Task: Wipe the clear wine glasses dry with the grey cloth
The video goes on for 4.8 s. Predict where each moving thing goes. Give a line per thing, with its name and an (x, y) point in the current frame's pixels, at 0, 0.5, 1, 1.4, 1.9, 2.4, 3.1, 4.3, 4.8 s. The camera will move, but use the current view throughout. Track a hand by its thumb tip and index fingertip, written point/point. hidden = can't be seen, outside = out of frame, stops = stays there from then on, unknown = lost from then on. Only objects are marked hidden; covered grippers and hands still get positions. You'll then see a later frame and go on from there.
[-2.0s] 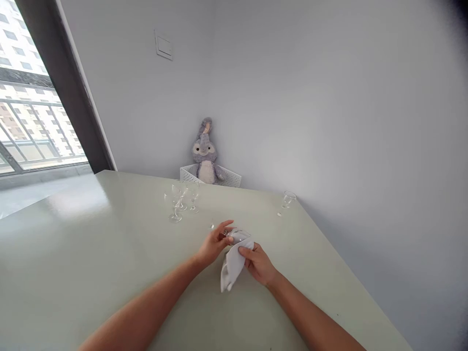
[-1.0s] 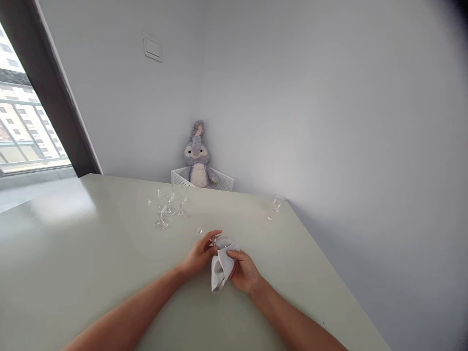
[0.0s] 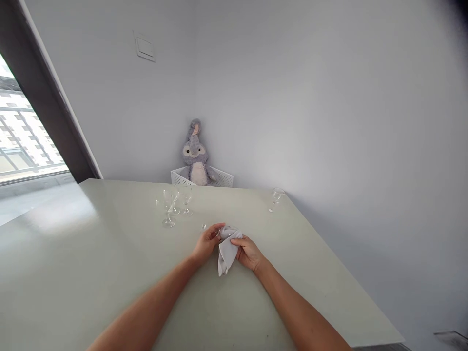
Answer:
grey cloth: (228, 252) (230, 252) (232, 254) (221, 261) (242, 262) (235, 233) (213, 255) (226, 276) (226, 276)
clear wine glass: (223, 232) (223, 231) (226, 230) (223, 235) (234, 240) (233, 239) (225, 225) (251, 212) hidden
left hand: (223, 236)/(225, 226) (224, 236)/(226, 226) (224, 236)/(226, 225) (220, 230)/(223, 227) (222, 245)/(221, 247) (225, 249)/(224, 258) (221, 241)/(218, 241) (224, 251)/(225, 235) (224, 251)/(227, 241)
right hand: (232, 242)/(229, 234) (233, 241)/(230, 234) (235, 238)/(231, 235) (227, 252)/(227, 250) (245, 249)/(242, 248) (234, 245)/(231, 237) (223, 238)/(218, 241) (238, 218)/(238, 218) unknown

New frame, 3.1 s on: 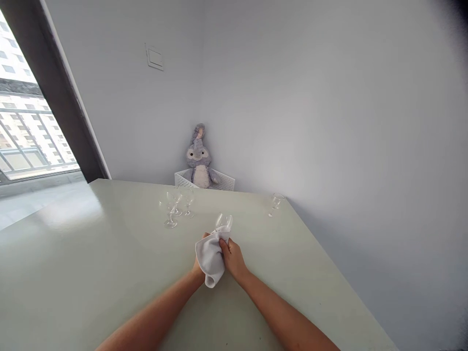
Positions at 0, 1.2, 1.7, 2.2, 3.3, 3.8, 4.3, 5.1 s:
grey cloth: (211, 256) (223, 276) (223, 276) (223, 276) (212, 277) (240, 237) (238, 243) (235, 253)
clear wine glass: (223, 227) (249, 216) hidden hidden (265, 204) stops
clear wine glass: (188, 204) (188, 204) (188, 204) (188, 204) (189, 206) (217, 217) (227, 230) (229, 237)
left hand: (220, 243)/(217, 243) (223, 253)/(224, 237) (222, 252)/(226, 244) (222, 249)/(225, 242) (177, 209)/(188, 207) (207, 215)/(212, 218) (216, 226)/(215, 226) (229, 235)/(232, 229)
right hand: (221, 240)/(217, 242) (237, 222)/(237, 222) unknown

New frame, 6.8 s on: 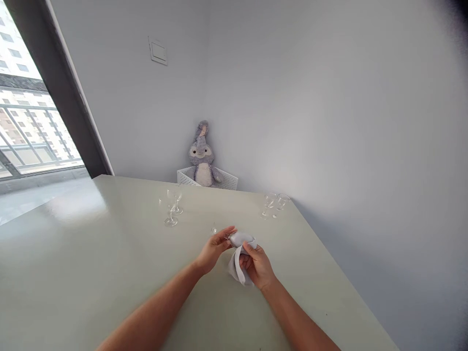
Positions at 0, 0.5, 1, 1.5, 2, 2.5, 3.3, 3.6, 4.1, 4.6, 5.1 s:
grey cloth: (241, 257) (242, 257) (236, 252) (244, 257) (248, 230) (248, 238) (231, 259) (236, 244) (215, 267) stops
clear wine glass: (233, 238) (233, 238) (229, 242) (236, 241) (229, 236) (243, 245) (233, 238) (215, 231) (204, 224) (236, 223) (257, 205)
left hand: (231, 240)/(234, 229) (231, 239)/(234, 232) (226, 235)/(229, 233) (228, 244)/(232, 239) (223, 240)/(224, 242) (238, 253)/(241, 241) (233, 240)/(231, 227) (224, 230)/(218, 217) (219, 229)/(204, 212) (233, 244)/(222, 220) (226, 241)/(226, 228)
right hand: (242, 244)/(237, 250) (243, 243)/(239, 248) (234, 257)/(234, 260) (246, 246)/(244, 253) (238, 255)/(237, 239) (261, 231)/(252, 230) (236, 247)/(229, 248) (243, 239)/(238, 242) (228, 257)/(224, 261) (233, 228)/(232, 228) (253, 211)/(253, 212)

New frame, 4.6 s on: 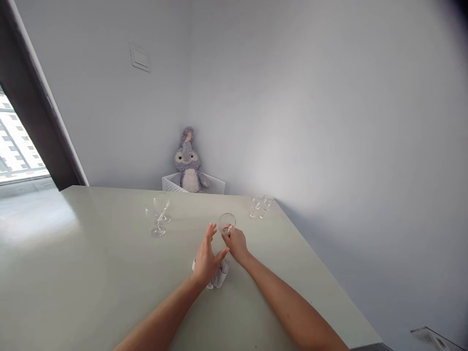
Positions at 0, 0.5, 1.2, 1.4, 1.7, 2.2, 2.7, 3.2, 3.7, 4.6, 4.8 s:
grey cloth: (216, 275) (216, 275) (216, 275) (216, 275) (201, 271) (210, 240) (236, 247) (202, 248) (214, 243) (214, 248) (211, 255)
clear wine glass: (227, 226) (245, 208) (241, 207) stops
clear wine glass: (156, 219) (156, 219) (156, 219) (156, 219) (156, 218) (160, 214) (196, 221) (203, 226) (210, 236) stops
left hand: (225, 248)/(213, 225) (217, 246)/(217, 233) (168, 229)/(162, 227) (150, 230)/(151, 231) (145, 225)/(154, 222) (153, 222)/(159, 224) (188, 223)/(190, 222) (200, 230)/(201, 223) (211, 237)/(213, 230) (213, 241)/(216, 225) (210, 237)/(212, 223)
right hand: (224, 232)/(222, 232) (242, 214)/(241, 215) (232, 228)/(231, 230) (221, 238)/(220, 243) (204, 267)/(204, 248) (226, 236)/(228, 235) (249, 218)/(247, 218) (222, 230)/(215, 224) (215, 245)/(212, 243) (225, 239)/(218, 248) (216, 249)/(212, 254)

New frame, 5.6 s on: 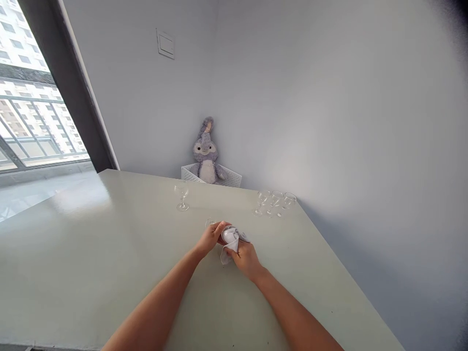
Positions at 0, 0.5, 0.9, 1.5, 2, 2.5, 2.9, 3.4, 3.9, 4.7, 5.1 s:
grey cloth: (230, 242) (231, 242) (234, 247) (247, 242) (242, 221) (253, 224) (236, 229) (215, 254) (221, 265) stops
clear wine glass: (227, 233) (230, 232) (230, 228) (239, 231) (231, 227) (247, 227) (243, 219) (204, 199) (244, 215) (250, 201) (248, 201)
left hand: (226, 223)/(233, 224) (228, 227)/(233, 222) (231, 229)/(234, 218) (230, 234)/(233, 231) (219, 229)/(220, 235) (234, 236)/(234, 234) (228, 233)/(232, 237) (205, 213)/(207, 214) (231, 233)/(233, 222) (224, 231)/(227, 225) (209, 222)/(209, 218)
right hand: (228, 246)/(229, 251) (228, 245)/(229, 250) (240, 233)/(232, 235) (247, 235)/(243, 241) (240, 240)/(237, 228) (264, 220)/(253, 218) (234, 236)/(229, 239) (216, 262)/(214, 252) (233, 223)/(232, 221) (244, 205)/(245, 203) (239, 221)/(238, 220)

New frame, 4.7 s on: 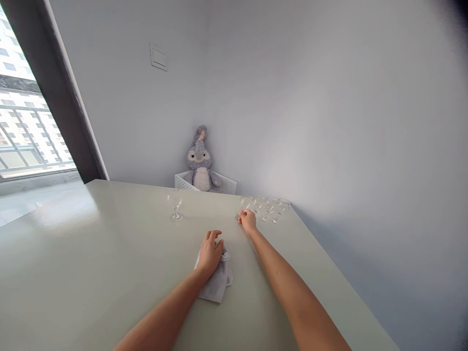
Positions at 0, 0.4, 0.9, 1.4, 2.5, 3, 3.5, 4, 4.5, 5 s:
grey cloth: (217, 280) (217, 280) (209, 270) (210, 277) (249, 242) (225, 268) (230, 272) (221, 280) stops
clear wine glass: (175, 207) (175, 207) (175, 207) (178, 206) (242, 279) (214, 244) (223, 237) (218, 245) stops
left hand: (219, 241)/(222, 235) (204, 233)/(204, 228) (172, 221)/(161, 218) (188, 206)/(175, 199) (241, 289)/(241, 257) (215, 249)/(215, 230) (217, 249)/(220, 235) (214, 239)/(218, 236) (214, 239)/(221, 231) (213, 236)/(223, 241)
right hand: (240, 213)/(240, 211) (234, 230)/(234, 230) (204, 290)/(206, 276) (216, 274)/(215, 283) (256, 235)/(254, 240) (237, 253)/(230, 253) (235, 246)/(229, 252) (224, 258)/(217, 266) (232, 248)/(223, 255) (224, 257)/(220, 266)

